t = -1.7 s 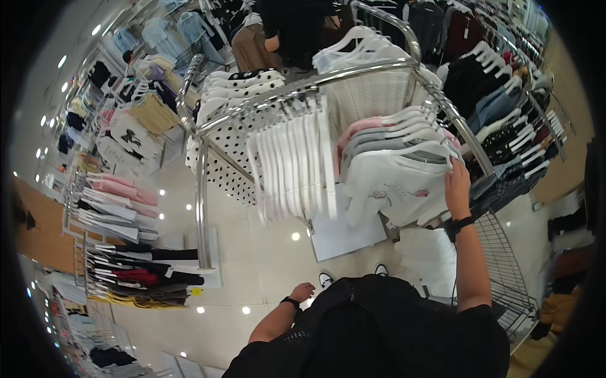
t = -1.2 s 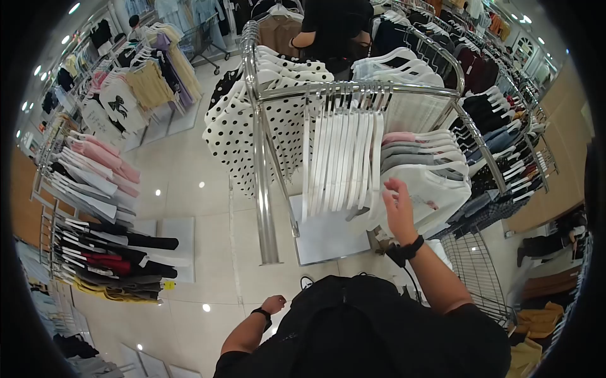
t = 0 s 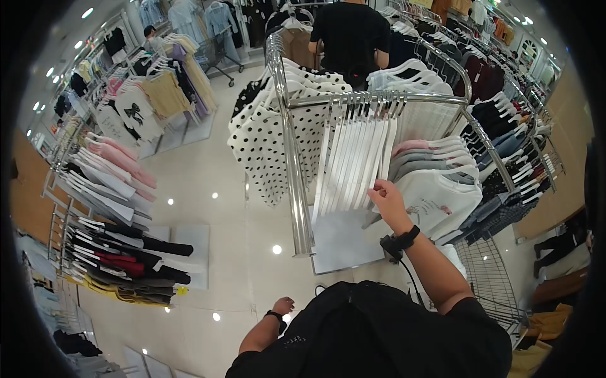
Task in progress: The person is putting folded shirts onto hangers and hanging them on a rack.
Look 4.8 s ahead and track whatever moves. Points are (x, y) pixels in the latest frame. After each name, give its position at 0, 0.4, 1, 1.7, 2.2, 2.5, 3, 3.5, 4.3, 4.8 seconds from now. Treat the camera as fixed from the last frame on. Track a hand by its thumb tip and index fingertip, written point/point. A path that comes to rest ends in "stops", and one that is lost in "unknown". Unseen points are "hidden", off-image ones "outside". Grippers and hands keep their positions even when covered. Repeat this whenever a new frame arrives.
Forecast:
white plastic hanger: (383, 163) (375, 164) (392, 210) (481, 277) (487, 304) (487, 302) (506, 264) (480, 264) (403, 322) (487, 314)
white printed T-shirt: (449, 260) (449, 260) (449, 260) (449, 260) (458, 277) (470, 276) (490, 280) (462, 300) (395, 348) (376, 336)
left hand: (293, 301)/(295, 300) (296, 310)/(295, 308) (300, 299)/(301, 300) (406, 289)/(402, 290) (462, 281)/(461, 272) (474, 276)/(469, 277) (520, 264)/(514, 268) (481, 295)/(474, 298) (393, 341)/(398, 333) (384, 327)/(390, 318)
right hand: (371, 187)/(372, 187) (373, 183)/(372, 182) (390, 281)/(389, 278) (470, 315)/(470, 314) (484, 307)/(479, 309) (483, 307)/(479, 305) (492, 286)/(498, 269) (472, 290)/(467, 283) (406, 352)/(399, 343) (494, 330)/(485, 313)

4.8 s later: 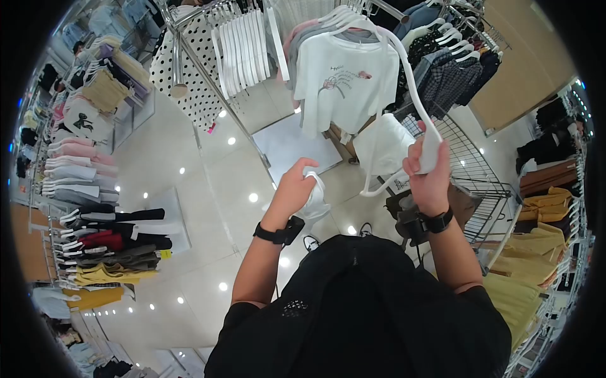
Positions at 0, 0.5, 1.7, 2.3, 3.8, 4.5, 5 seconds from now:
white plastic hanger: (417, 118) (421, 127) (397, 190) (307, 177) (352, 43) (358, 32) (358, 32)
white printed T-shirt: (314, 198) (366, 183) (374, 203) (314, 202) (341, 80) (358, 73) (358, 73)
left hand: (310, 176)/(315, 167) (372, 161)/(375, 150) (377, 199)/(367, 186) (274, 210)/(271, 205) (297, 213)/(298, 214) (286, 223)/(289, 223) (265, 232)/(265, 230)
right hand: (441, 136)/(418, 122) (461, 149)/(441, 155) (409, 179)/(407, 186) (359, 164)/(354, 154) (378, 43)/(378, 38) (334, 58)/(332, 54) (265, 51)/(272, 41)

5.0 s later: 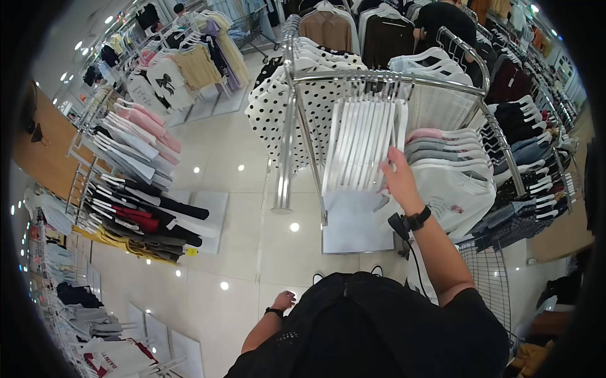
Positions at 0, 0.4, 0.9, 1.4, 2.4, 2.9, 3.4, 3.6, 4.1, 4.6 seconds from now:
white plastic hanger: (394, 144) (388, 144) (404, 138) (446, 173) (485, 323) (486, 323) (519, 284) (517, 266) (440, 288) (427, 314)
white printed T-shirt: (448, 274) (448, 274) (448, 274) (448, 274) (454, 273) (468, 284) (491, 292) (485, 289) (437, 322) (401, 344)
left hand: (295, 297)/(296, 294) (274, 290)/(276, 291) (288, 287)/(292, 284) (312, 279)/(313, 280) (466, 301)/(466, 292) (485, 275)/(482, 278) (509, 272)/(509, 274) (502, 282)/(500, 284) (457, 322)/(457, 320) (397, 315)/(397, 307)
right hand: (383, 162)/(392, 147) (383, 152)/(384, 150) (405, 159)/(402, 161) (445, 236)/(446, 231) (480, 330)/(475, 329) (481, 331)/(475, 331) (509, 307)/(506, 300) (500, 300)/(505, 284) (427, 312)/(424, 306) (419, 330)/(420, 324)

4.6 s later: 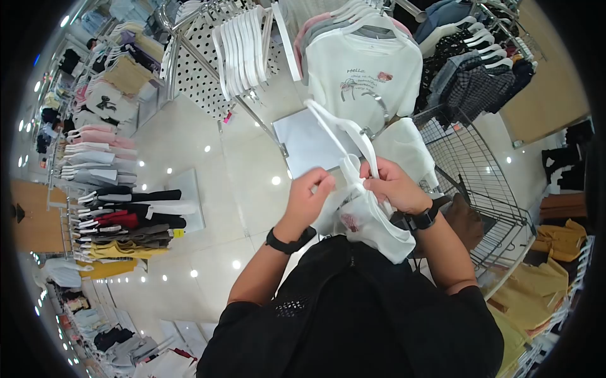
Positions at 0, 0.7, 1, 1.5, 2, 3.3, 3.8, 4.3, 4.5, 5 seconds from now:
white plastic hanger: (360, 156) (363, 167) (394, 168) (439, 166) (500, 154) (323, 203) (303, 187) (330, 150) (360, 117) (397, 46)
white printed T-shirt: (365, 217) (375, 237) (450, 239) (493, 217) (492, 213) (318, 245) (289, 242) (319, 183) (357, 138) (394, 69)
left hand: (332, 176)/(332, 169) (371, 176)/(376, 176) (391, 197)/(393, 190) (430, 191)/(421, 200) (451, 185)/(444, 194) (305, 210)/(299, 208) (277, 210)/(273, 203) (297, 167)/(296, 159) (333, 123)/(330, 118) (387, 39)/(384, 33)
right hand: (364, 181)/(362, 174) (381, 202)/(381, 195) (419, 205)/(416, 197) (450, 208)/(448, 201) (524, 170)/(511, 174) (336, 204)/(342, 201) (318, 191)/(322, 187) (364, 157)/(366, 151) (391, 126)/(391, 118) (421, 63)/(419, 58)

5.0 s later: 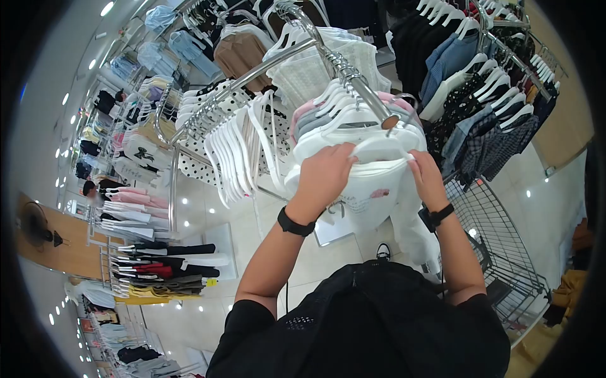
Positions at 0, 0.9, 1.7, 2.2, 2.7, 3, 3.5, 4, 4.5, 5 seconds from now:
white plastic hanger: (381, 147) (355, 130) stops
white printed T-shirt: (365, 194) (364, 179) (363, 174) stops
white plastic hanger: hidden hidden (206, 177) (207, 176) (194, 177) (276, 244) (422, 280) (468, 306) (473, 299) (464, 287)
white printed T-shirt: (415, 232) (415, 232) (415, 232) (415, 232) (415, 232) (415, 232) (415, 232) (420, 229) (432, 238) (391, 294)
left hand: (355, 157)/(352, 147) (332, 242)/(333, 235) (296, 290)/(299, 288) (282, 297)/(284, 295) (281, 291)/(282, 288) (293, 265)/(295, 267) (352, 275)/(350, 276) (440, 247)/(436, 239) (446, 217)/(448, 220) (386, 309)/(391, 306)
right hand: (412, 161)/(412, 151) (406, 192)/(413, 186) (226, 197)/(223, 184) (205, 184)/(210, 180) (205, 194)/(209, 194) (311, 263)/(310, 258) (436, 300)/(434, 300) (464, 306)/(453, 311) (465, 308)/(456, 312) (461, 306)/(455, 302)

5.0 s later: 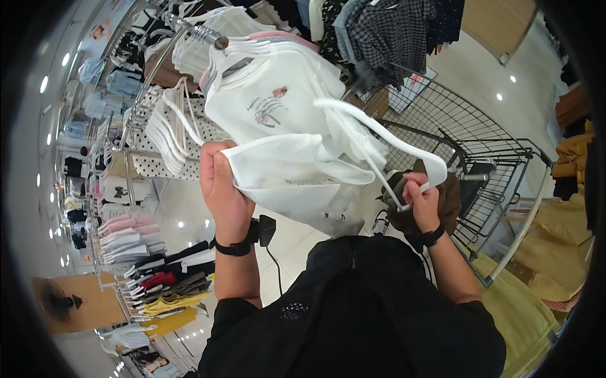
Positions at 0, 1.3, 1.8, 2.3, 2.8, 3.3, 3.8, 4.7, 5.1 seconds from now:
white plastic hanger: (393, 151) (441, 117) (445, 95) (422, 126) (310, 166) (202, 252) (189, 270) (302, 206) (259, 237)
white printed T-shirt: (298, 180) (293, 238) (320, 223) (322, 217) (269, 251) (262, 269) (270, 261) (306, 253) (322, 247)
brown garment: (431, 198) (409, 208) (413, 192) (399, 204) stops
left hand: (215, 150)/(231, 153) (249, 234)/(255, 237) (275, 222)/(282, 228) (271, 224)/(278, 229) (194, 272)/(206, 271) (198, 299)/(204, 298) (228, 292)/(216, 284) (252, 259)/(248, 252) (264, 266)/(259, 257)
right hand: (409, 179)/(401, 177) (441, 146)/(438, 160) (447, 123)/(448, 131) (435, 127)/(429, 131) (333, 198)/(320, 202) (238, 277)/(234, 271) (224, 287)/(228, 283) (339, 215)/(336, 196) (376, 188)/(340, 224)

